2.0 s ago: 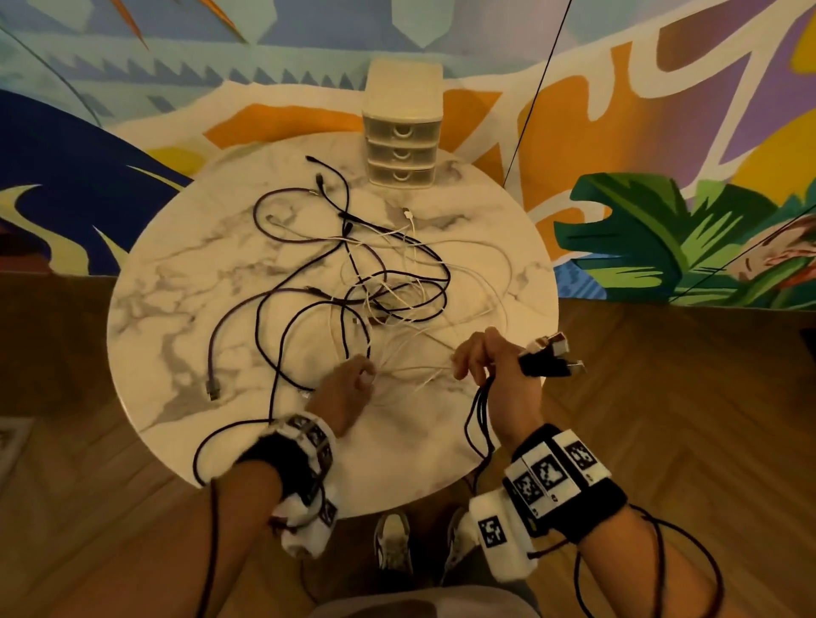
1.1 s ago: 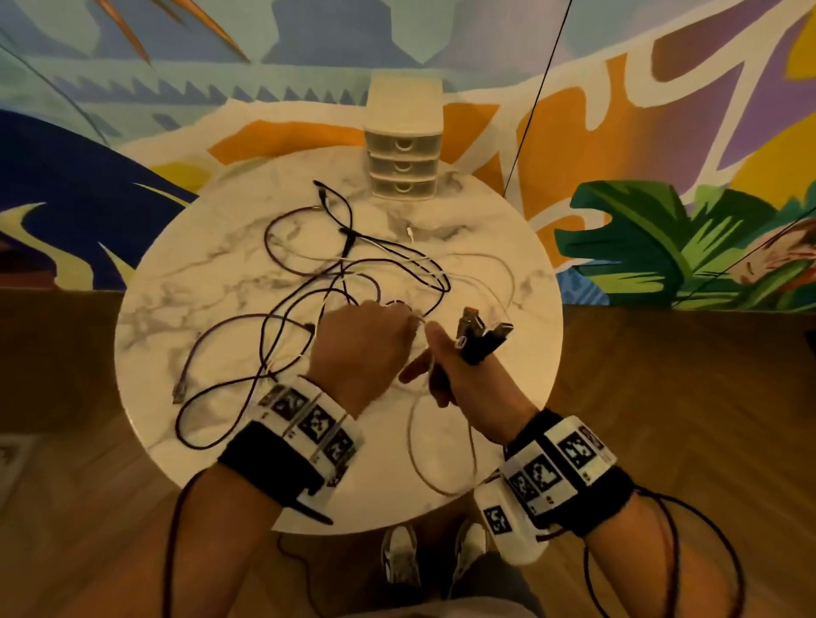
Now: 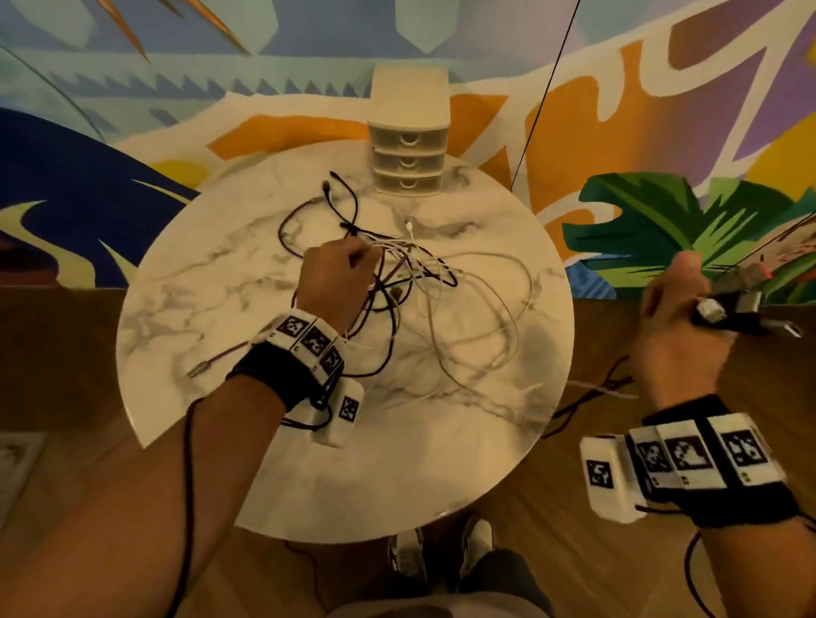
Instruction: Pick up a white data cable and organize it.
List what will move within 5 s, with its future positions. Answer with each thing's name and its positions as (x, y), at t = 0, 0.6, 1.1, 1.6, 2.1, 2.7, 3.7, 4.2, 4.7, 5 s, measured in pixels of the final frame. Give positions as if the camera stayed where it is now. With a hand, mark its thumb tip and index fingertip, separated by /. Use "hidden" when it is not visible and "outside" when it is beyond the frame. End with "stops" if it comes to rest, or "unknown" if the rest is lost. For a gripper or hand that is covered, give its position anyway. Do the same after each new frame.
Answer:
bundle of USB cables: (714, 313) (491, 333) (615, 287) (477, 317) (563, 270) (618, 303) (435, 324) (483, 292) (539, 294) (555, 298)
white data cable: (478, 382) (436, 352) (484, 277) (439, 307) (463, 269) (494, 321) (471, 289) (438, 315) (473, 298) (481, 320)
black data cable: (414, 265) (425, 281) (429, 275) (418, 265) (413, 271) (432, 295) hidden hidden (438, 292) (447, 293)
dark reddish braided cable: (236, 348) (279, 323) (279, 323) (279, 323) (278, 330) (297, 331) stops
long black data cable: (363, 299) (307, 347) (344, 286) (324, 325) (316, 288) (298, 356) stops
left hand: (375, 245)/(377, 262) (426, 364)/(427, 366) (354, 312)/(359, 326) (434, 320)/(437, 316) (401, 276)/(398, 287) (386, 321)/(382, 304) (431, 257)/(424, 290) (442, 287)/(433, 311) (387, 270)/(373, 279) (374, 258)/(380, 274)
right hand: (682, 257)/(662, 279) (459, 319)/(431, 348) (597, 243)/(534, 255) (439, 302)/(420, 330) (519, 235)/(465, 259) (579, 258)/(519, 303) (428, 331)/(429, 344) (448, 279)/(437, 314) (508, 281)/(492, 299) (522, 280)/(496, 297)

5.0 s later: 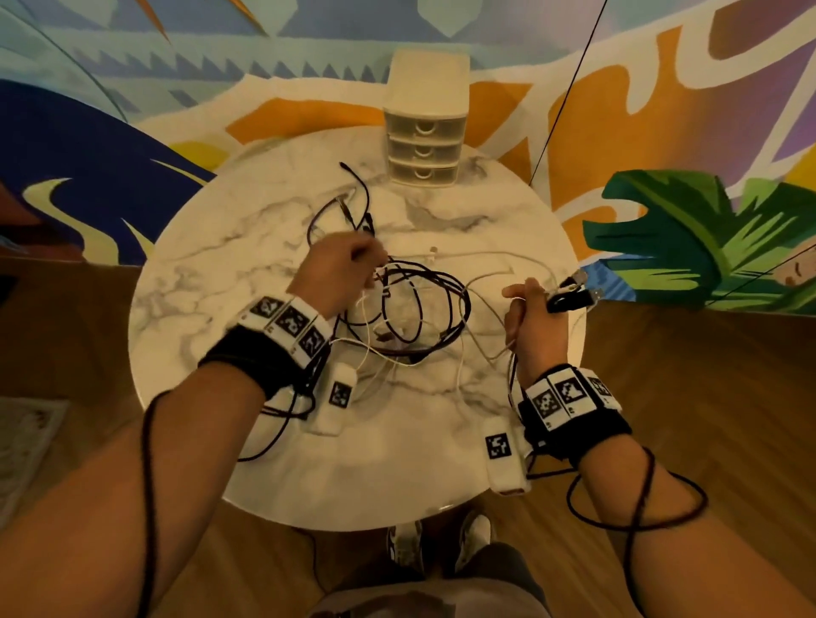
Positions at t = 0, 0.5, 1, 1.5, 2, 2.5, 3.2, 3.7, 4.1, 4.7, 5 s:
bundle of USB cables: (564, 301) (473, 299) (559, 297) (554, 284) (559, 294) (475, 312) (584, 294) (581, 306) (651, 336) (694, 338) (789, 351)
white data cable: (485, 319) (498, 210) (477, 305) (477, 299) (483, 341) (433, 330) (476, 318) (497, 365) (520, 383) (527, 429) (594, 360)
left hand: (378, 250)/(383, 267) (427, 211)/(434, 222) (368, 284)/(368, 284) (468, 347)/(469, 303) (411, 280)/(424, 298) (427, 341)/(426, 362) (352, 372)/(357, 337) (385, 258)/(394, 280) (451, 346)/(466, 314) (468, 429)/(471, 431) (409, 318)/(410, 327)
right hand: (530, 279)/(501, 296) (432, 282)/(420, 313) (519, 272)/(503, 304) (506, 260)/(487, 290) (523, 261)/(483, 266) (440, 298)/(429, 328) (537, 265)/(520, 297) (543, 280)/(508, 307) (608, 305)/(573, 332) (646, 299)/(602, 328) (748, 297)/(693, 321)

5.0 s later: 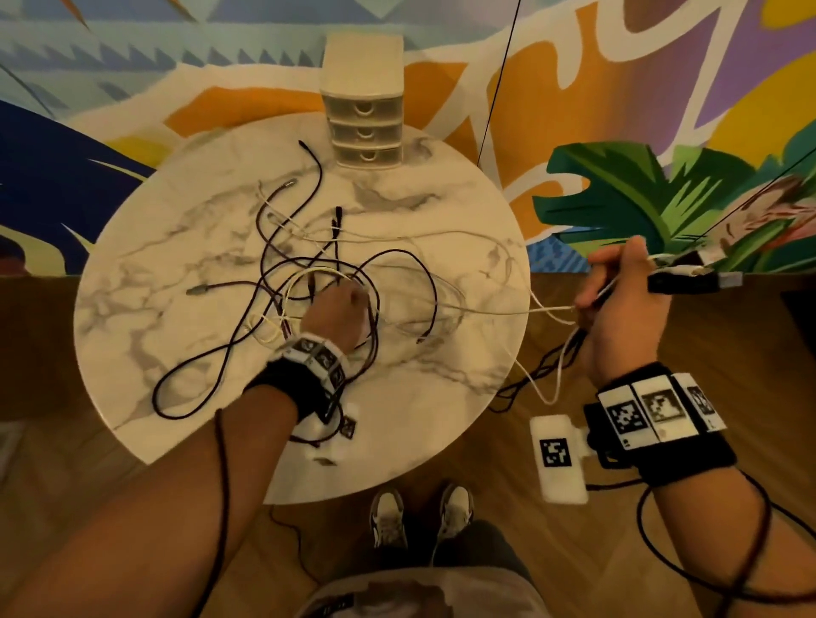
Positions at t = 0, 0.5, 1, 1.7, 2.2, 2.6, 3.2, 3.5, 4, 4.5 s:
bundle of USB cables: (671, 279) (492, 301) (636, 262) (615, 259) (615, 270) (513, 280) (618, 278) (638, 296) (703, 337) outside
white data cable: (523, 311) (468, 355) (534, 320) (504, 314) (495, 308) (450, 304) (508, 276) (539, 288) (586, 383) (700, 356)
black data cable: (402, 255) (415, 243) (379, 227) (441, 297) stops
left hand: (357, 292)/(360, 302) (435, 312)/(432, 313) (335, 290)/(325, 311) (455, 291)/(455, 290) (364, 186)/(355, 225) (434, 291)/(425, 284) (314, 286)/(315, 298) (295, 254)/(301, 252) (484, 441)/(473, 417) (604, 407)/(610, 414)
right hand: (638, 237)/(593, 262) (450, 297)/(457, 343) (585, 244)/(587, 281) (572, 236)/(565, 271) (582, 238)/(559, 268) (452, 264)/(429, 269) (573, 254)/(570, 258) (597, 271)/(578, 273) (652, 325)/(628, 334) (771, 392)/(737, 403)

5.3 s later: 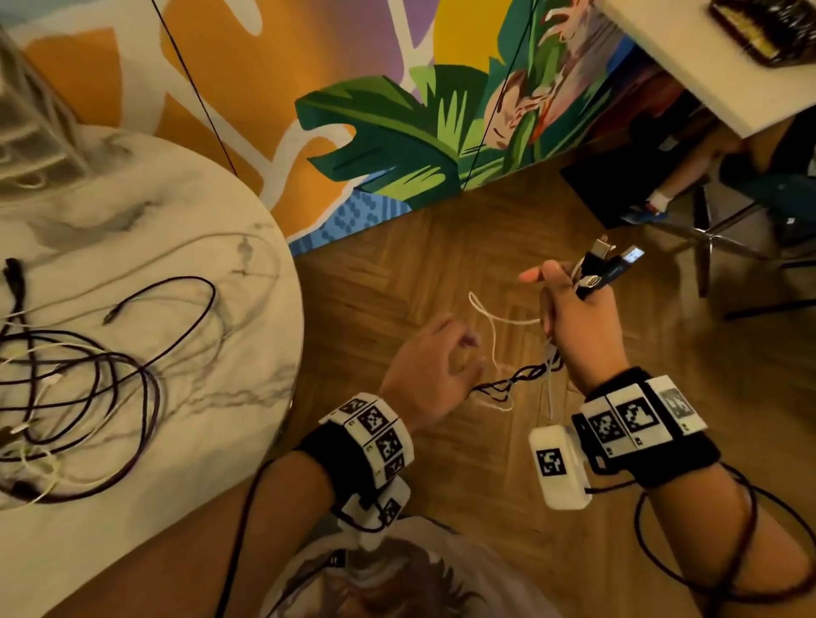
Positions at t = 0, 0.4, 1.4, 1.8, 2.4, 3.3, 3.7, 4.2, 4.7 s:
bundle of USB cables: (593, 276) (574, 265) (624, 249) (587, 195) (450, 170) (420, 176) (430, 231) (402, 258) (374, 329)
white data cable: (491, 321) (499, 326) (472, 374) (479, 330) (437, 272) (423, 319) (425, 357) (398, 373) (361, 394)
left hand: (487, 359)/(483, 337) (515, 361)/(508, 374) (406, 412)/(407, 407) (538, 268)/(538, 232) (458, 152)/(428, 178) (426, 141)/(409, 177) (433, 245)/(440, 249) (408, 294)/(413, 268) (394, 232)/(375, 243)
right hand: (552, 257)/(523, 277) (541, 243)/(510, 265) (617, 203)/(578, 255) (569, 139)/(528, 194) (432, 298)/(456, 321) (458, 341)/(462, 348) (428, 245)/(401, 230) (366, 228)/(334, 268) (349, 300)/(334, 282)

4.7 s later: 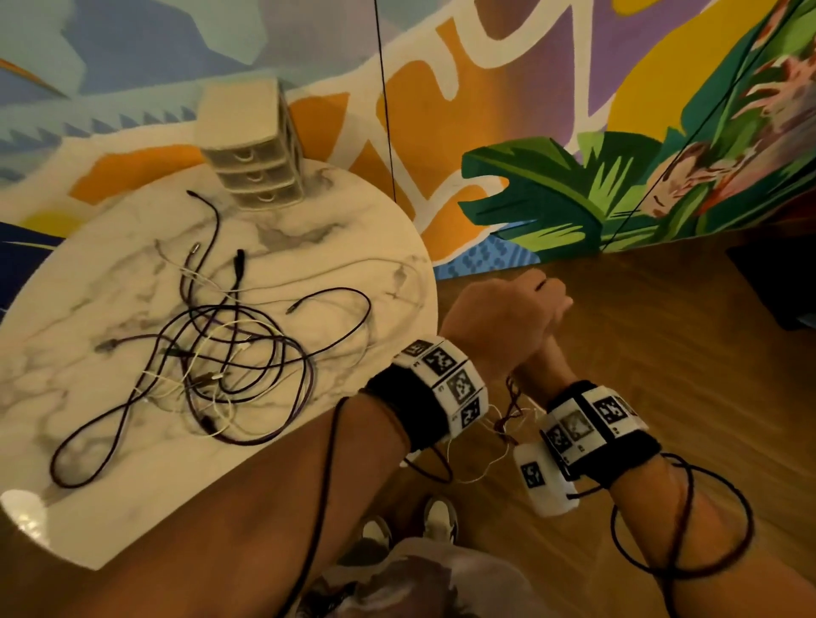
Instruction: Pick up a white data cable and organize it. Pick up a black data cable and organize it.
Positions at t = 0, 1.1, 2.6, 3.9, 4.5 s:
bundle of USB cables: (516, 382) (422, 334) (409, 347) (450, 237) (487, 324)
white data cable: (491, 440) (404, 427) (376, 447) (448, 350) (479, 400)
black data cable: (357, 322) (374, 344) (357, 353) (435, 329) (431, 263)
left hand: (564, 300)/(541, 305) (349, 356)/(346, 359) (351, 321)/(351, 319) (451, 229)/(412, 269) (493, 321)/(460, 328)
right hand: (495, 347)/(483, 327) (386, 324)/(367, 371) (362, 349)/(343, 387) (461, 377)/(478, 398) (495, 345)/(498, 359)

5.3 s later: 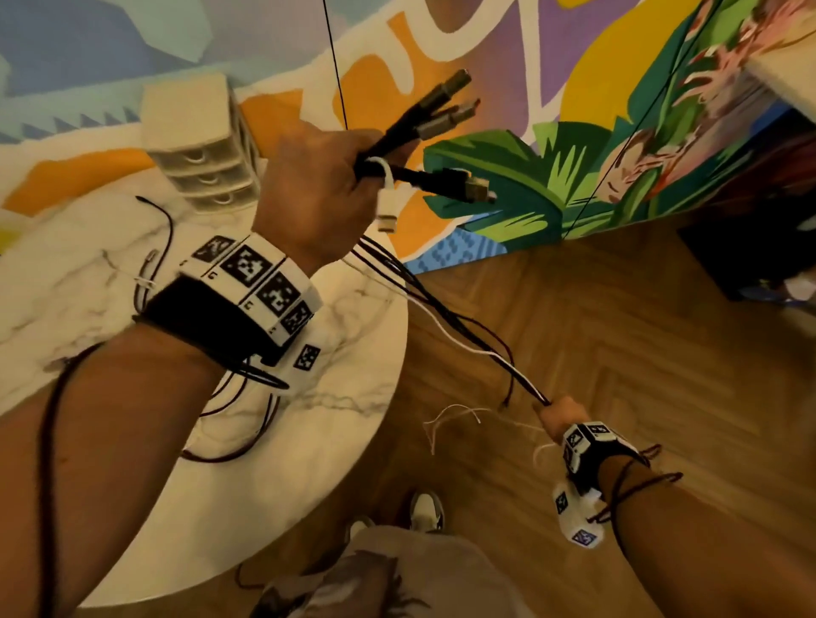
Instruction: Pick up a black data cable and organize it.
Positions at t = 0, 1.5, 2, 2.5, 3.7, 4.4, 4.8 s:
bundle of USB cables: (383, 166) (501, 277) (451, 374) (440, 331) (310, 382) (338, 354) (343, 340)
white data cable: (453, 339) (471, 371) (435, 440) (402, 450) (335, 486) (345, 473) (341, 471)
black data cable: (459, 319) (473, 352) hidden hidden hidden hidden hidden
dark reddish braided cable: hidden (251, 405) (251, 405) hidden (255, 371) (266, 404) (244, 399)
left hand: (398, 133)/(389, 168) (472, 292)/(481, 292) (496, 273)/(486, 282) (336, 309)/(324, 329) (290, 449)/(283, 423) (260, 457)/(256, 412) (263, 458)/(250, 454)
right hand: (534, 405)/(546, 418) (472, 254)/(442, 281) unknown

